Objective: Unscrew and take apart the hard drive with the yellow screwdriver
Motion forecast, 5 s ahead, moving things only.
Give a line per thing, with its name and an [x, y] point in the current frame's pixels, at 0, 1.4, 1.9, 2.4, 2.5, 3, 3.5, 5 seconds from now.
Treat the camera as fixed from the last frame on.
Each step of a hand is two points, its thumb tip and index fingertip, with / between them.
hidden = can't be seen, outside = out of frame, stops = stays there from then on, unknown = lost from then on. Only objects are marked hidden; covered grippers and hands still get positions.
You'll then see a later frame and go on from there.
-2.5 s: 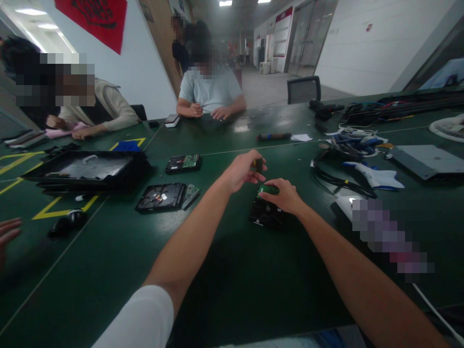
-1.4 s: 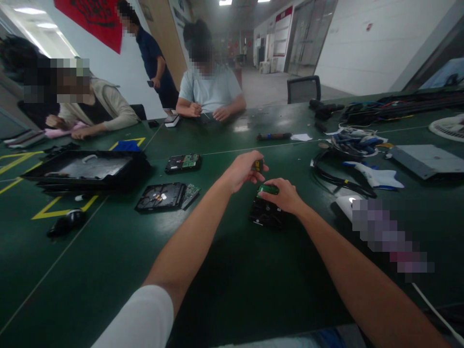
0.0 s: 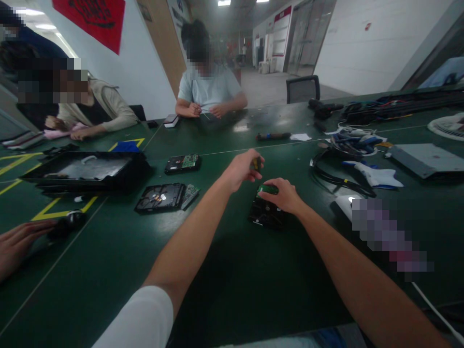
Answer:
left hand: [259, 153]/[264, 161] [260, 154]/[265, 157] [268, 159]/[265, 151] [263, 159]/[263, 151] [260, 158]/[264, 151] [268, 159]/[260, 153] [265, 156]/[264, 153] [265, 153]/[267, 153]

